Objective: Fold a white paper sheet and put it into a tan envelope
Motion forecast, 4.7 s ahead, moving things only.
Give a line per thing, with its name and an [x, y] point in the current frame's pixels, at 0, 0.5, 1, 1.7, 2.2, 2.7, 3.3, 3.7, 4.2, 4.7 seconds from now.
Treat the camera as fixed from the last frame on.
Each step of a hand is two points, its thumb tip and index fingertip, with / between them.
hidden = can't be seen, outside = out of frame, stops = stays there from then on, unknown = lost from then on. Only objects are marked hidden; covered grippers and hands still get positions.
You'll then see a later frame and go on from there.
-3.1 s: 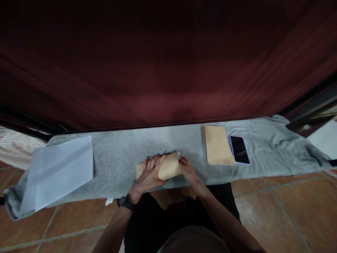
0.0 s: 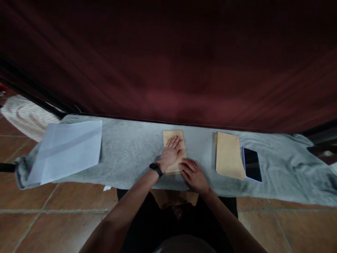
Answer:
left hand: [181, 151]/[182, 142] [182, 154]/[184, 146] [174, 173]/[176, 164] [170, 175]/[177, 169] [172, 174]/[176, 169] [172, 175]/[177, 166] [176, 178]/[176, 164] [187, 151]/[187, 142] [186, 148]/[185, 139] [181, 182]/[180, 166]
right hand: [183, 172]/[178, 166] [183, 171]/[179, 165] [184, 171]/[181, 166] [184, 174]/[180, 168] [186, 171]/[181, 170] [180, 177]/[174, 169] [184, 181]/[182, 168] [183, 180]/[182, 167] stops

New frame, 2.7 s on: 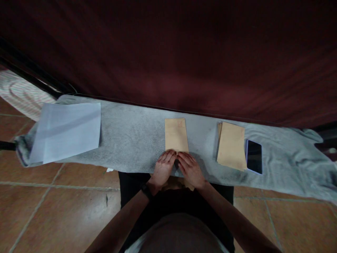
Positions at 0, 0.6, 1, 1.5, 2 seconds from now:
left hand: [172, 162]/[177, 154] [176, 166]/[177, 152] [188, 140]/[189, 131] [188, 137]/[187, 128] [181, 170]/[181, 155]
right hand: [180, 164]/[175, 157] [184, 169]/[183, 156] stops

